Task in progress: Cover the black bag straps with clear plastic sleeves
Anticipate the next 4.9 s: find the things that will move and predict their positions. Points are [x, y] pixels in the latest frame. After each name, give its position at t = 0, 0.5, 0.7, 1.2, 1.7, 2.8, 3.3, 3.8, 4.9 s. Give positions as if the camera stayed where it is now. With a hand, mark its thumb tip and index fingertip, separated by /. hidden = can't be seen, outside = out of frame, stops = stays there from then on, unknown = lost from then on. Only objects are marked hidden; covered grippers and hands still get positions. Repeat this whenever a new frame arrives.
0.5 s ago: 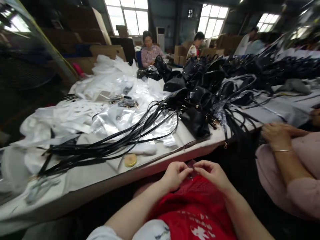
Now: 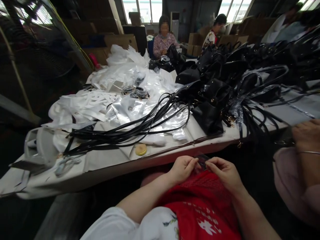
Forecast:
clear plastic sleeve: [202, 161] [195, 165] [194, 161] [186, 167] [178, 173] hidden hidden [193, 172] [189, 153]
black bag strap: hidden hidden hidden hidden hidden [131, 144] [174, 142] [210, 152] [213, 147]
left hand: [200, 160]/[200, 172] [201, 171]/[196, 177] [199, 169]/[194, 175] [207, 178]/[197, 179] [180, 172]/[179, 181] [120, 156]/[123, 158] unknown
right hand: [206, 164]/[206, 165] [196, 166]/[198, 171] [193, 164]/[200, 169] [196, 171]/[203, 173] [174, 156]/[170, 153] [133, 143]/[133, 143] [178, 132]/[160, 142] [232, 113]/[214, 123] [223, 144]/[215, 142]

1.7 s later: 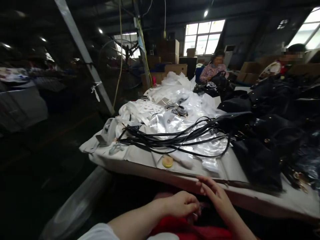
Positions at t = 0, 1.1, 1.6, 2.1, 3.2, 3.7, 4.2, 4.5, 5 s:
clear plastic sleeve: [201, 208] hidden hidden [225, 218] [221, 191] [223, 196] [222, 192] [219, 194] [207, 191]
black bag strap: hidden [163, 153] [213, 171] [256, 205] [261, 203] [268, 193] [244, 190] [240, 190] [227, 180]
left hand: [203, 209]/[200, 220] [151, 159]/[153, 162] unknown
right hand: [202, 185]/[197, 180] [165, 153]/[165, 152] [219, 162]/[197, 163] [301, 168]/[267, 171] [280, 206]/[265, 198] [259, 188]/[246, 185] [260, 178]/[242, 172] [252, 176]/[240, 171] [245, 161]/[234, 156]

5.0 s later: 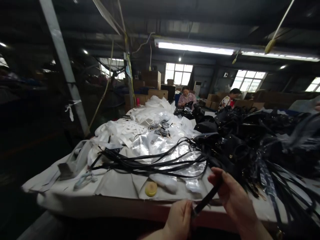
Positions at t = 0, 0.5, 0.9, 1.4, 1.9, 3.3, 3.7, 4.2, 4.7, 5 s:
clear plastic sleeve: [193, 213] [187, 203] [183, 198] [180, 206] [205, 200] [212, 216] [219, 206] [236, 201] [241, 199] [238, 214]
black bag strap: [208, 197] [200, 186] [195, 177] [198, 158] [227, 155] [250, 163] [257, 146] [272, 134] [249, 176] [243, 198]
left hand: [190, 198]/[191, 216] [183, 195]/[184, 208] [180, 186]/[182, 201] [193, 154]/[198, 167] [218, 145]/[224, 160] [239, 155]/[242, 173] [243, 139]/[249, 157] [251, 131]/[252, 148] [255, 124]/[263, 139] [263, 104]/[264, 125]
right hand: [218, 176]/[210, 171] [209, 158]/[197, 156] [201, 148]/[200, 149] [198, 150]/[190, 145] [226, 135]/[219, 128] [263, 135]/[242, 136] [272, 116]/[252, 123] [315, 91]/[271, 115] [274, 121]/[250, 121] [276, 180]/[237, 177]

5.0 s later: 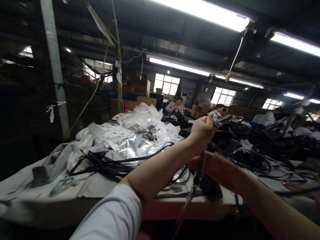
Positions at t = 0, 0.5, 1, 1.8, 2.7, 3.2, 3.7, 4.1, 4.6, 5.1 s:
clear plastic sleeve: [197, 180] [184, 203] [172, 225] [190, 203] [189, 212] [144, 205] [99, 198] outside [35, 232] [84, 210]
black bag strap: [200, 170] [186, 198] [172, 225] [189, 206] [190, 209] [145, 201] [101, 192] outside [37, 228] [86, 206]
pale-handled scissors: [62, 185] [62, 185] [62, 185] [62, 185] [62, 185] [62, 185] [62, 185] [73, 182] [85, 180] [112, 191]

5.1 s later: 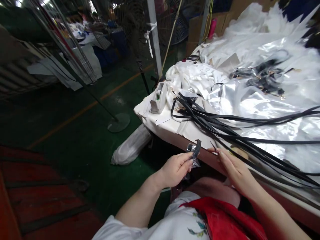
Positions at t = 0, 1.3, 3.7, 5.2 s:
clear plastic sleeve: [194, 156] [179, 158] outside hidden
black bag strap: [195, 153] [179, 157] outside hidden
pale-handled scissors: [216, 150] [183, 130] hidden hidden
left hand: [192, 161]/[199, 158] [180, 160]/[185, 156] [303, 91]/[268, 103] [276, 112]/[259, 104]
right hand: [218, 154]/[209, 152] [174, 114]/[177, 114] unknown

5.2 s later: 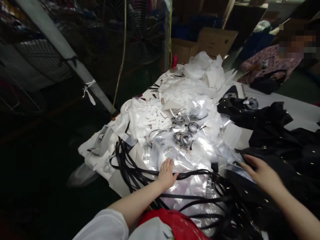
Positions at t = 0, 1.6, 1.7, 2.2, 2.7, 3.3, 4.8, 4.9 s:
clear plastic sleeve: hidden [224, 120] [283, 99] hidden hidden hidden hidden hidden
black bag strap: hidden [224, 120] [283, 99] hidden hidden hidden hidden hidden
bunch of coiled sleeved straps: [187, 135] [187, 135] [187, 135] [190, 133] [235, 126] hidden hidden hidden
left hand: [177, 174]/[173, 162] [171, 167]/[173, 158] [172, 169]/[172, 158] [172, 170]/[172, 159] [171, 166]/[173, 158] [172, 171]/[173, 159] [175, 171]/[173, 159] [176, 171]/[173, 160]

